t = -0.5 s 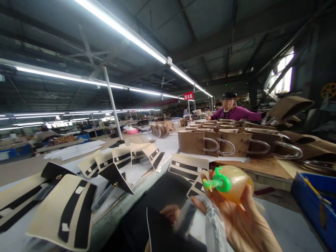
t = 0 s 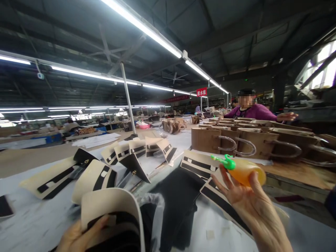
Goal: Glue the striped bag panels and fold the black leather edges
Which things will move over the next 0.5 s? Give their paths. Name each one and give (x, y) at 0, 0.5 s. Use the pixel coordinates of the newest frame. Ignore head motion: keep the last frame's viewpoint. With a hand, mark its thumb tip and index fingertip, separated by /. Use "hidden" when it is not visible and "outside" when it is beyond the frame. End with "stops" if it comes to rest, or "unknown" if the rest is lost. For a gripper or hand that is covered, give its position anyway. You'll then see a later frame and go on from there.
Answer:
orange glue bottle with green nozzle: (246, 172) (235, 187)
right hand: (254, 167)/(245, 165) (237, 189)/(229, 171)

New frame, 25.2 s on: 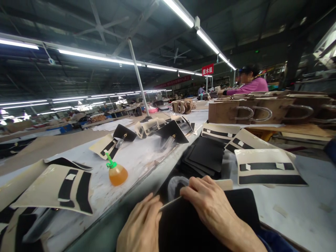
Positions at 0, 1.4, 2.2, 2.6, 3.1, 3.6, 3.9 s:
black leather panel with beige backing: (202, 224) (195, 223) (189, 212) (205, 219) (204, 212) (210, 215) (208, 217)
left hand: (157, 213)/(165, 205) (166, 213)/(174, 214) (166, 209)/(172, 206) (172, 227)/(183, 207) (176, 208)/(181, 191) (182, 207)/(191, 198) (187, 204)/(195, 193)
right hand: (189, 187)/(185, 197) (188, 191)/(185, 197) (215, 184)/(217, 187) (216, 178)/(221, 185) (216, 178)/(221, 184) (214, 178)/(222, 189) (211, 185)/(218, 197)

